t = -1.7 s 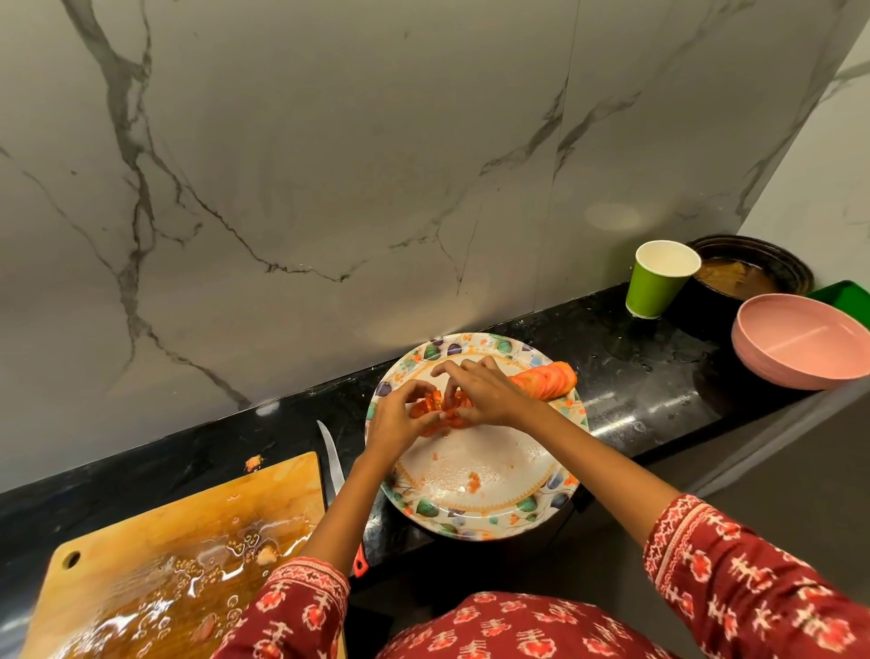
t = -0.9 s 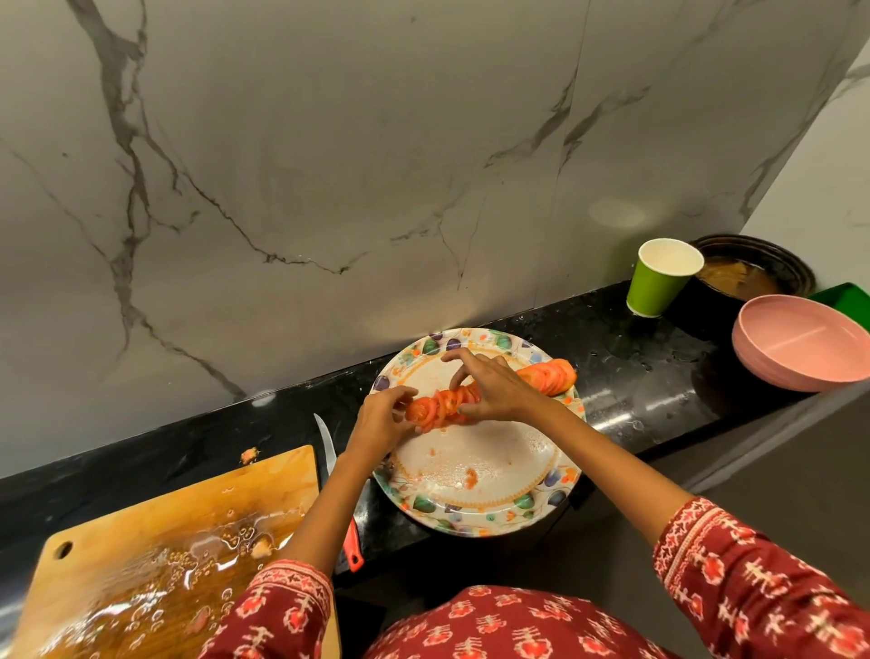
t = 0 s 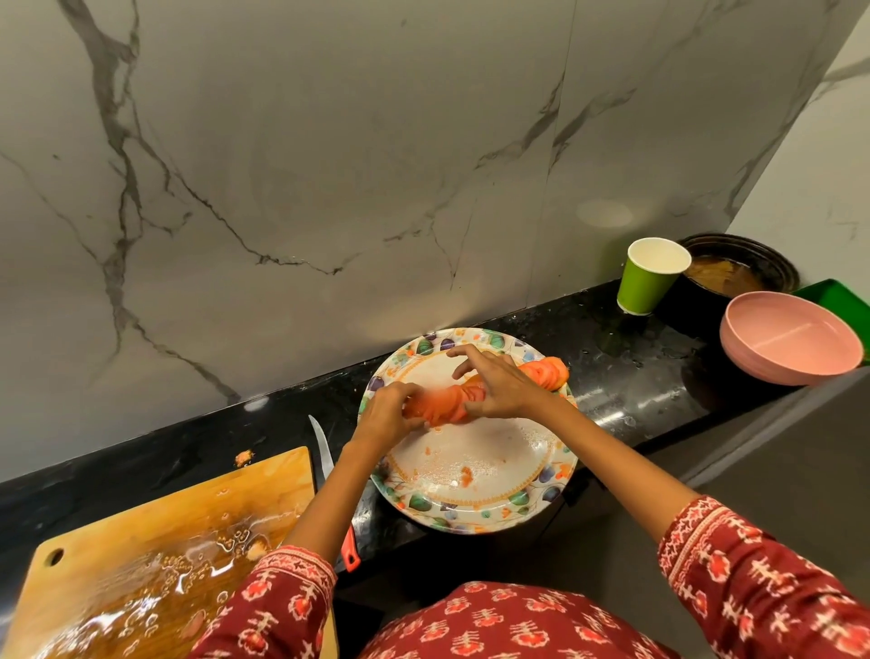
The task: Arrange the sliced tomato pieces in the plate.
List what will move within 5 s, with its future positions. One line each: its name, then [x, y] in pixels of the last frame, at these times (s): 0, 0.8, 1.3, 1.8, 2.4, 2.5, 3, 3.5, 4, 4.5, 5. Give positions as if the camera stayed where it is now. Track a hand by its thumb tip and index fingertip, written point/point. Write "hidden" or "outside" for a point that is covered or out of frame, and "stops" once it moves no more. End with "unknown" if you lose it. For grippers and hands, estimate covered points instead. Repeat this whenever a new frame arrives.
left hand: [429, 422]/[426, 389] [411, 428]/[403, 400] [415, 427]/[405, 399] [432, 419]/[419, 386] [438, 421]/[426, 379] [439, 420]/[427, 382] [427, 424]/[416, 394] [429, 423]/[417, 395] [427, 426]/[414, 397] [441, 424]/[424, 382] [447, 421]/[431, 385]
right hand: [458, 407]/[449, 354] [415, 401]/[398, 366] [418, 386]/[412, 365] [428, 385]/[430, 382] [450, 372]/[434, 353] [451, 374]/[434, 354] [435, 412]/[419, 371] [429, 383]/[419, 361] [427, 391]/[418, 365] [436, 386]/[431, 365] [452, 368]/[443, 354]

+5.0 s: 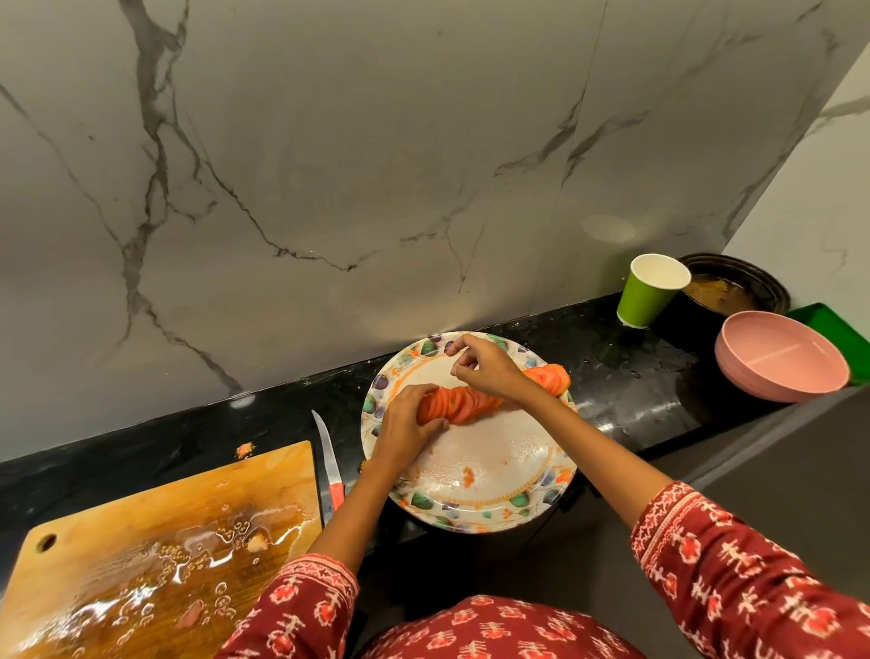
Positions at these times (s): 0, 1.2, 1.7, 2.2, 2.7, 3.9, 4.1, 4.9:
row of tomato slices: [462, 402] [461, 400] [470, 393] [472, 395] [474, 390] stops
left hand: [450, 422]/[435, 386] [461, 425]/[446, 375] [468, 415]/[452, 374] [473, 411]/[459, 373] [473, 408]/[459, 381] [481, 398]/[468, 378] [482, 388]/[473, 373] [471, 392]/[465, 379]
right hand: [457, 370]/[449, 356] [453, 417]/[445, 364] [468, 405]/[461, 353] [469, 411]/[464, 357] [477, 404]/[471, 361] [478, 401]/[471, 349] [479, 402]/[472, 351] [470, 405]/[463, 350]

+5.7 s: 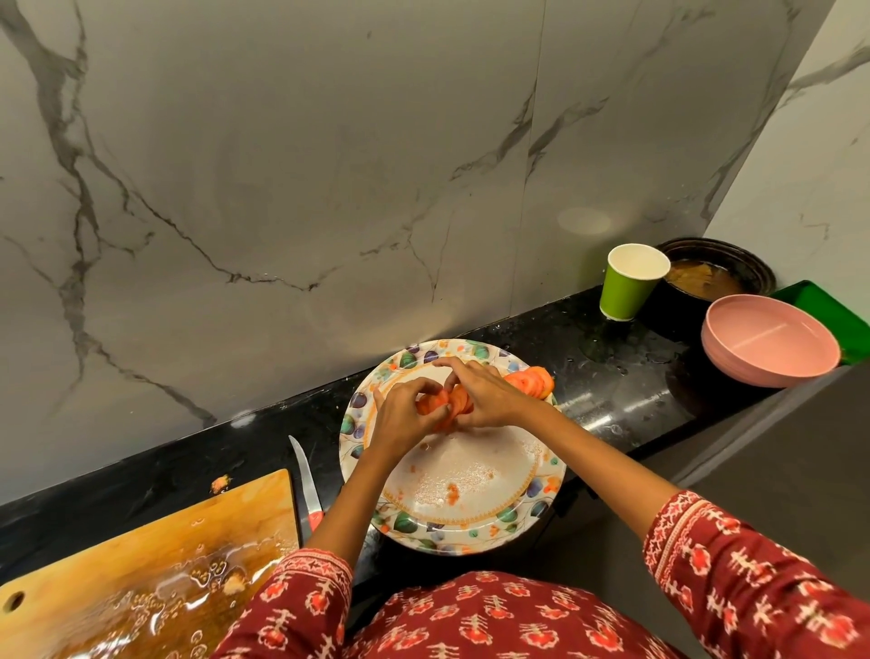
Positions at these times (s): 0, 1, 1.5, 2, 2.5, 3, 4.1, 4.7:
left hand: [452, 404]/[443, 390] [459, 418]/[448, 379] [461, 417]/[450, 383] [461, 419]/[448, 379] [466, 424]/[447, 375] stops
right hand: [448, 418]/[434, 361] [463, 407]/[453, 356] [459, 420]/[448, 357] [460, 401]/[445, 360] [466, 390]/[458, 349] [458, 400]/[452, 357] [454, 403]/[452, 352] [458, 379]/[461, 379]

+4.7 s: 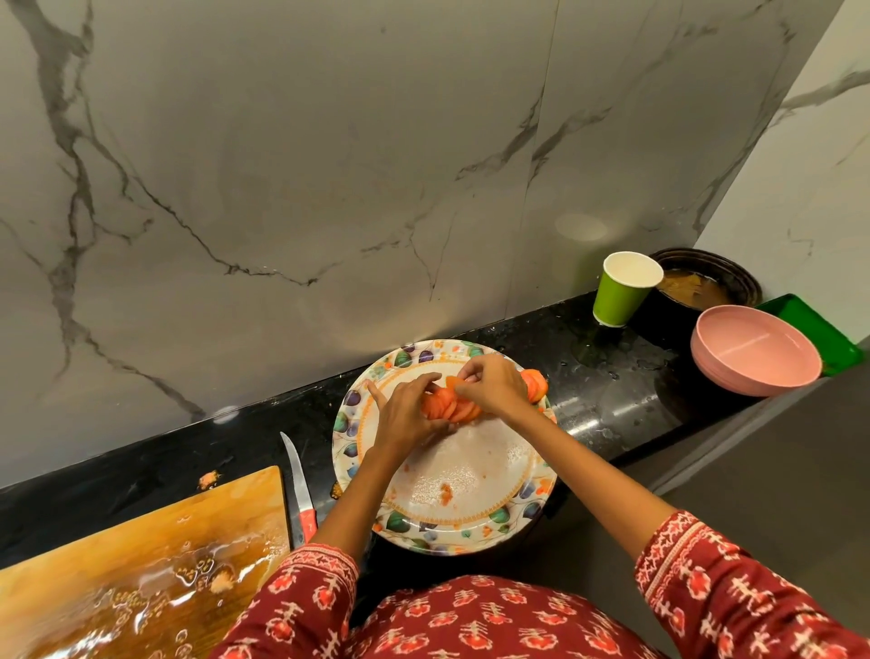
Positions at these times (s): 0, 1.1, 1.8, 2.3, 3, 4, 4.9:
row of tomato slices: [451, 404] [424, 419] [426, 414] [429, 411] [444, 405] [436, 407] [444, 403]
left hand: [456, 421]/[437, 373] [383, 446]/[371, 409] [397, 440]/[383, 396] [406, 441]/[390, 395] [446, 425]/[433, 379] [435, 423]/[422, 379] [440, 419]/[434, 380]
right hand: [453, 380]/[456, 379] [374, 408]/[372, 408] [430, 427]/[410, 381] [431, 427]/[414, 374] [443, 418]/[432, 365] [430, 433]/[421, 366] [447, 415]/[437, 353]

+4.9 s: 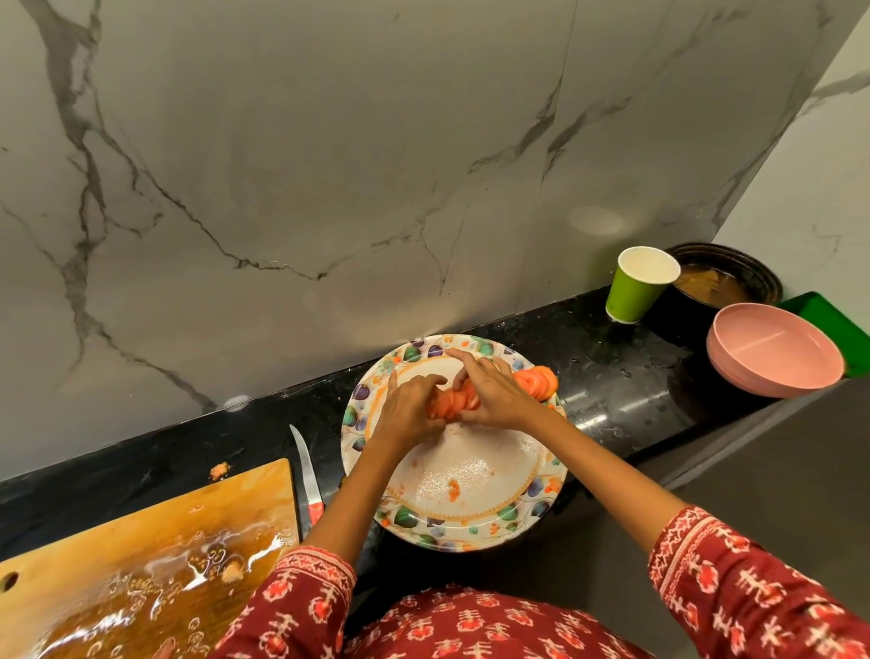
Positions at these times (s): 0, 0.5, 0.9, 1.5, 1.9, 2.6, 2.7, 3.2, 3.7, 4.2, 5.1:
row of tomato slices: [453, 399] [456, 398] [457, 400] [459, 399] [461, 400] [446, 409] [446, 409] [445, 409] [445, 409] [428, 411] [448, 405]
left hand: [449, 415]/[443, 376] [449, 416]/[443, 374] [449, 421]/[443, 381] [459, 414]/[447, 376] [459, 422]/[449, 371] [398, 445]/[390, 399] [401, 439]/[393, 403] [413, 431]/[401, 393] [418, 437]/[402, 391] [419, 432]/[398, 391] [425, 430]/[414, 385]
right hand: [456, 412]/[446, 348] [454, 415]/[443, 352] [457, 408]/[446, 350] [461, 417]/[447, 349] [466, 416]/[456, 348] [451, 424]/[444, 348] [443, 422]/[436, 349] [440, 418]/[438, 347] [435, 420]/[431, 349] [413, 428]/[401, 362] [444, 418]/[436, 351]

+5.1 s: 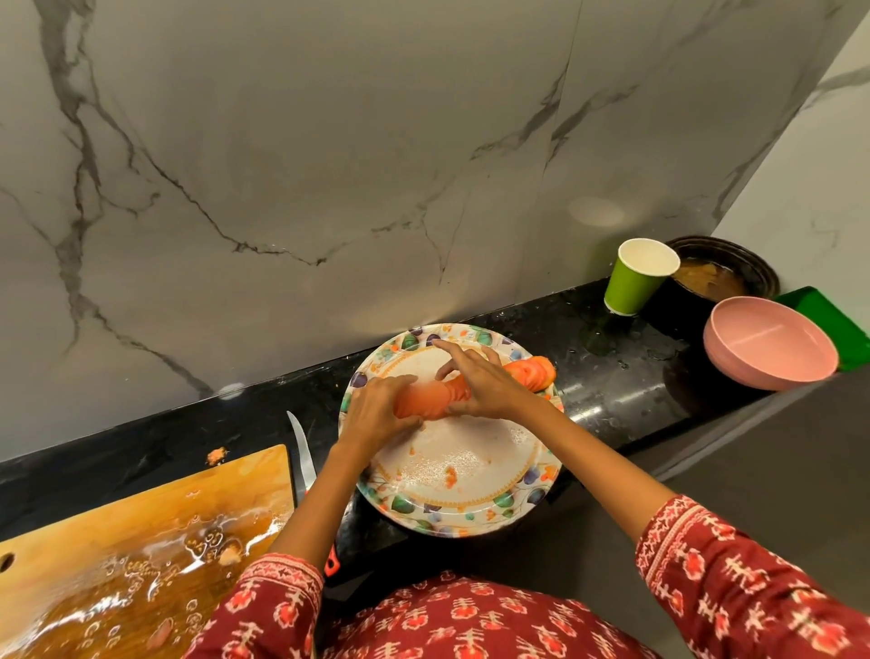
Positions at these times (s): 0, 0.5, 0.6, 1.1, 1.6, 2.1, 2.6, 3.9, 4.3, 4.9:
row of tomato slices: [446, 394] [444, 395] [444, 395] [443, 395] [440, 395] [454, 393] [455, 392] stops
left hand: [423, 418]/[412, 373] [429, 418]/[418, 374] [430, 419]/[419, 375] [428, 414]/[418, 375] [428, 415]/[418, 377] [436, 412]/[424, 370] [454, 418]/[442, 367] [459, 406]/[450, 366] stops
right hand: [442, 407]/[435, 340] [440, 410]/[430, 342] [442, 411]/[433, 341] [433, 410]/[428, 343] [426, 413]/[423, 341] [458, 403]/[459, 334] [454, 407]/[450, 341] [460, 401]/[462, 334] [459, 405]/[463, 335] [469, 384]/[457, 337]

